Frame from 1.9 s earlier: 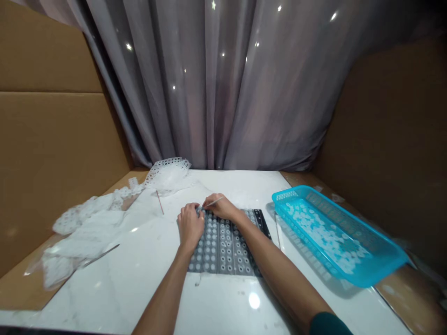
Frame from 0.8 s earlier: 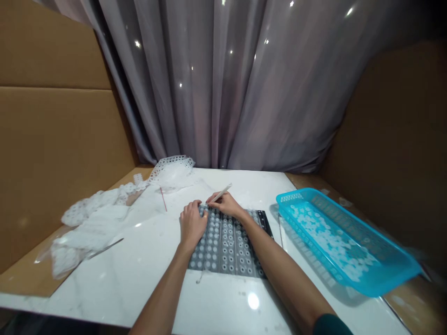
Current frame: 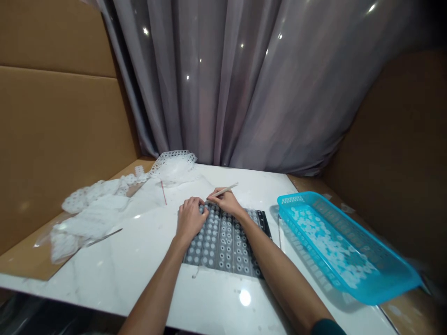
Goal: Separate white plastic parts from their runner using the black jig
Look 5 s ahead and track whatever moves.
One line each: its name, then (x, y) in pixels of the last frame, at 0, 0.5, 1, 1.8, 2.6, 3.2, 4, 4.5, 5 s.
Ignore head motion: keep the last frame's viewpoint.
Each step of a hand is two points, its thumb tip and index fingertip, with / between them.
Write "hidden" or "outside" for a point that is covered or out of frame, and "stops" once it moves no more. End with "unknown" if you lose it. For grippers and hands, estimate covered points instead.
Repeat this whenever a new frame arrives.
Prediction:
slim silver craft knife: (223, 192) (218, 195) (217, 197) (212, 201) (214, 197) (216, 194) (218, 198) (213, 207) (221, 194)
right hand: (209, 197)/(210, 199) (208, 205)/(207, 204) (207, 202)/(208, 205) (203, 206)/(201, 209) (202, 207)/(203, 208) (201, 202)/(202, 206) (206, 210)/(208, 212) (207, 211)/(204, 214) (206, 202)/(207, 204)

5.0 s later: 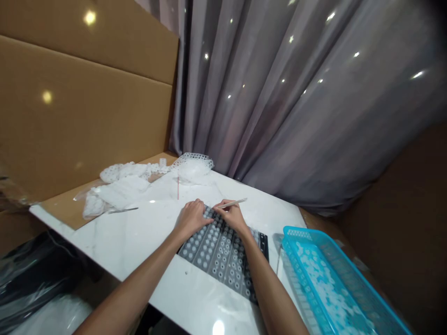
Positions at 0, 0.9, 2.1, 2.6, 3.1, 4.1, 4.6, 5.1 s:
slim silver craft knife: (230, 204) (216, 215) (231, 210) (225, 216) (222, 213) (225, 212) (224, 221) (230, 212)
left hand: (211, 218)/(206, 211) (200, 244)/(208, 227) (201, 244)/(207, 229) (200, 244)/(207, 228) (205, 244)/(210, 229) (204, 245)/(210, 229) (203, 246)/(210, 231) (203, 246)/(208, 235)
right hand: (216, 206)/(215, 209) (206, 215)/(204, 218) (211, 209)/(212, 213) (209, 217)/(209, 218) (205, 217)/(207, 219) (210, 217)/(213, 220) (211, 219)/(210, 223) (214, 211)/(213, 215)

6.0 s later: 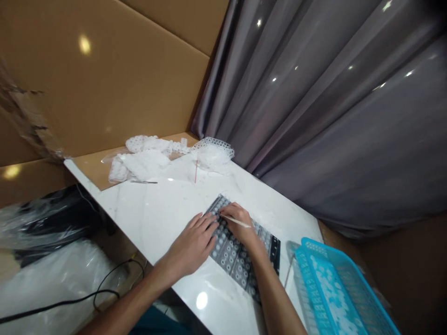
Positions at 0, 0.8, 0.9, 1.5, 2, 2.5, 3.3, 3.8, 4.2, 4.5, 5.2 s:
slim silver craft knife: (235, 221) (237, 209) (236, 212) (228, 217) (235, 209) (235, 213) (239, 210) (237, 219) (239, 213) (238, 215) (234, 221)
left hand: (216, 236)/(222, 224) (215, 234)/(221, 223) (215, 234)/(222, 223) (215, 234)/(221, 223) (214, 234)/(221, 223) (214, 235)/(221, 226) (213, 234)/(220, 226) (213, 235)/(219, 227) (213, 234)/(220, 224) (213, 233)/(220, 226) (211, 236)/(217, 232)
right hand: (225, 214)/(220, 216) (219, 207)/(221, 210) (217, 209)/(219, 212) (218, 209)/(215, 213) (217, 211)/(219, 214) (216, 213)/(217, 216) (219, 215)/(222, 217) (219, 218)/(222, 221) (221, 211)/(221, 215) (219, 218)/(221, 219) (217, 221)/(219, 225)

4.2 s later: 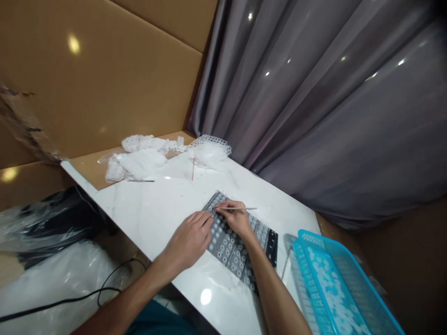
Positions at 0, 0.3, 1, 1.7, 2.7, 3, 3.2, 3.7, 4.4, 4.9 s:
slim silver craft knife: (235, 208) (235, 210) (231, 216) (231, 212) (229, 215) (225, 219) (231, 208) (230, 208) (226, 218) (231, 213)
left hand: (210, 230)/(217, 220) (210, 228)/(217, 221) (208, 231)/(214, 227) (206, 233)/(215, 225) (206, 233)/(214, 224) (206, 233)/(214, 225) (206, 232)/(215, 223) (204, 237)/(213, 228) (198, 230)/(205, 224) (200, 235)/(206, 228)
right hand: (218, 207)/(218, 211) (215, 213)/(218, 215) (214, 216)/(216, 220) (210, 214)/(213, 216) (211, 212)/(213, 218) (210, 212)/(207, 217) (211, 207)/(211, 211) (210, 214)/(212, 216) (206, 217)/(207, 221) (211, 210)/(211, 215)

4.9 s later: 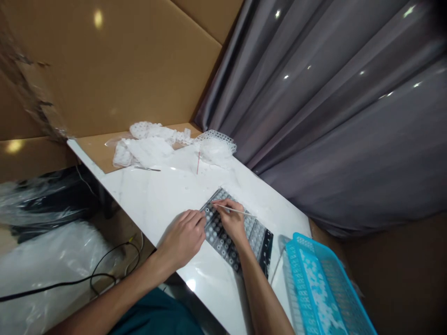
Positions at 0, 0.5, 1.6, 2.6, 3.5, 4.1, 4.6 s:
slim silver craft knife: (235, 210) (233, 218) (224, 225) (233, 222) (233, 224) (225, 228) (227, 223)
left hand: (203, 228)/(210, 222) (205, 231)/(213, 224) (202, 236)/(212, 221) stops
right hand: (215, 205)/(214, 210) (214, 215)/(216, 219) (212, 213)/(208, 216) (214, 215)/(215, 221) (212, 220)/(213, 224) (212, 217)/(206, 221) (208, 215)/(207, 219)

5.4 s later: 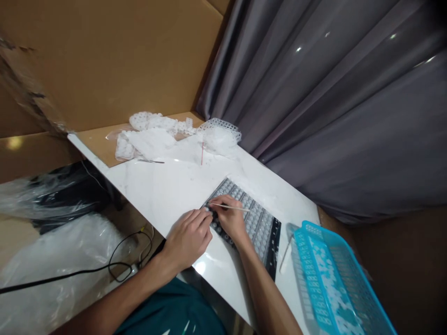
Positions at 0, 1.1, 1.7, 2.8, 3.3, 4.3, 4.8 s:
slim silver craft knife: (230, 207) (225, 224) (235, 215) (240, 214) (233, 223) (232, 213) (233, 213)
left hand: (209, 226)/(215, 218) (206, 228)/(212, 225) (204, 227)/(211, 228) (206, 227)/(212, 228) (202, 230)/(211, 231) stops
right hand: (213, 202)/(211, 206) (210, 211)/(206, 214) (214, 215)/(218, 217) (216, 209)/(220, 215) (210, 220)/(213, 225) (209, 213)/(212, 218) (211, 216)/(213, 219)

